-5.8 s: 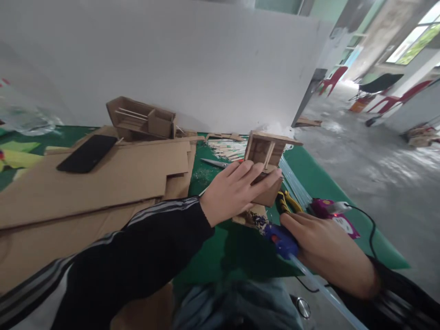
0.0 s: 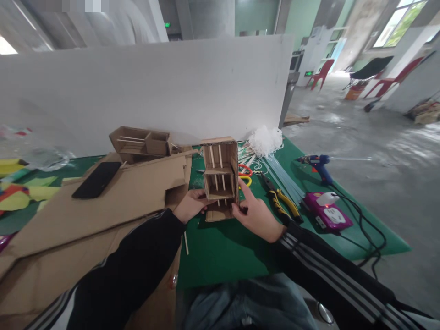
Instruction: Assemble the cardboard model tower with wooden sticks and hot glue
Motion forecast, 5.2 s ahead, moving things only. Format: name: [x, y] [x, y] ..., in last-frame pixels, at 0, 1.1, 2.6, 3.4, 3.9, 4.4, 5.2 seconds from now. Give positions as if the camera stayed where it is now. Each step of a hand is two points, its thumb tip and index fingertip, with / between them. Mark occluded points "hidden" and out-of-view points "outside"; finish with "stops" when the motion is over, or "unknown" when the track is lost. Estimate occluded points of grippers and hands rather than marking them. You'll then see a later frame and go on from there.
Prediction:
right hand: [235, 206]/[236, 179] [234, 207]/[236, 178] [234, 207]/[234, 180] [270, 182]/[281, 207] [283, 178]/[290, 211] [285, 177]/[292, 212] [236, 206]/[241, 209]

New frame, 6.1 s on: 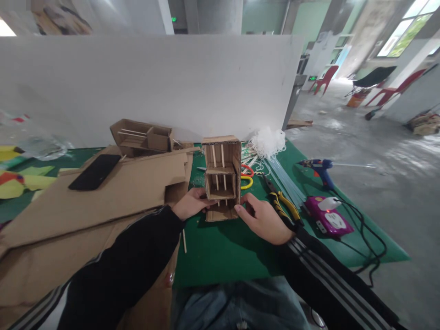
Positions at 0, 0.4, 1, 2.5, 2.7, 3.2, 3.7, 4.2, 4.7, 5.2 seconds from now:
left hand: [222, 201]/[216, 202] [221, 201]/[217, 202] [223, 203]/[217, 204] [212, 204]/[217, 204] [209, 204]/[217, 201] [203, 206]/[214, 201] [205, 203]/[209, 201] [197, 198]/[193, 203] [233, 285]/[240, 283] [228, 274]/[224, 280]
right hand: [237, 206]/[242, 210] [237, 206]/[242, 210] [237, 206]/[243, 210] [236, 213]/[242, 213] [236, 214]/[241, 214] [231, 234]/[241, 244] [211, 326]/outside [215, 322]/outside [216, 323]/outside [213, 317]/[232, 329]

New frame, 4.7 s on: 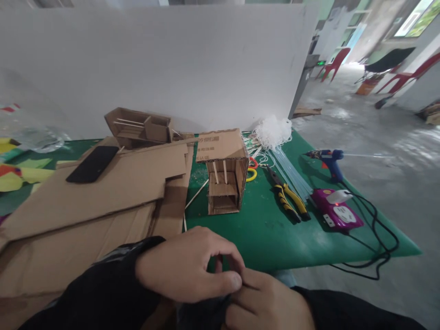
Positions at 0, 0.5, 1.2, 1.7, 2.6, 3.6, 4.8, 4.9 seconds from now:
left hand: [238, 282]/[245, 279] [232, 270]/[228, 276] [250, 248]/[252, 254] [247, 236]/[246, 241] [244, 233]/[244, 234] [238, 232]/[239, 232] [232, 226]/[231, 227] [233, 227]/[232, 229]
right hand: [220, 320]/[230, 327] [217, 313]/[236, 323] [215, 286]/[214, 282] [245, 255]/[240, 260] [251, 234]/[243, 224] [251, 221]/[245, 230] stops

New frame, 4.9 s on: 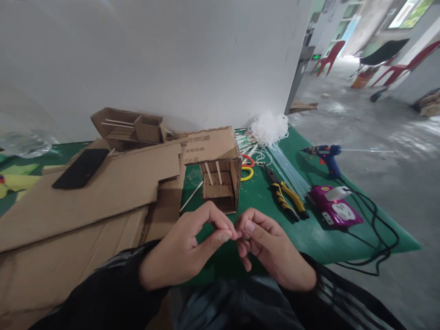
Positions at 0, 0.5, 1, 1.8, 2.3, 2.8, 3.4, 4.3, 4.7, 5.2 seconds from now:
left hand: [227, 232]/[226, 235] [232, 237]/[230, 239] [233, 234]/[241, 230] [236, 224]/[242, 229] [223, 218]/[232, 204] [212, 205]/[210, 186] [209, 191]/[230, 186] [205, 176]/[226, 156] [202, 172]/[227, 156] [202, 169]/[229, 155]
right hand: [245, 221]/[243, 234] [246, 218]/[242, 230] [239, 225]/[237, 234] [243, 219]/[234, 235] [246, 215]/[244, 227] [247, 211]/[248, 223] [248, 205]/[248, 213] [247, 205]/[247, 214] [248, 204]/[245, 214] [252, 201]/[246, 213]

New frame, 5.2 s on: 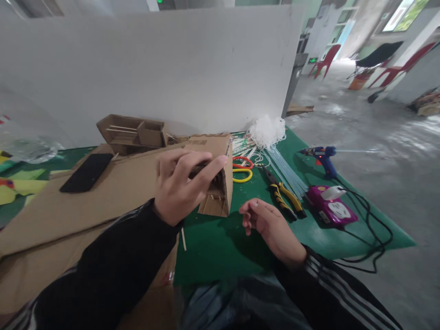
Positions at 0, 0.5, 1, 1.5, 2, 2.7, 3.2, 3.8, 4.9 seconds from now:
cardboard model tower with wooden sticks: [212, 174] [212, 175] [218, 175] [218, 175] [218, 176] [219, 173] [217, 165] [214, 163] [215, 169]
left hand: [203, 171]/[227, 158] [203, 165]/[219, 155] [214, 159]/[227, 149] [216, 143]/[222, 130] [215, 143]/[221, 130] [213, 148]/[216, 139] [205, 150]/[196, 126] [207, 159]/[198, 132] [211, 167]/[193, 133]
right hand: [250, 201]/[245, 213] [242, 213]/[246, 218] [253, 201]/[254, 219] [350, 273]/[355, 288] unknown

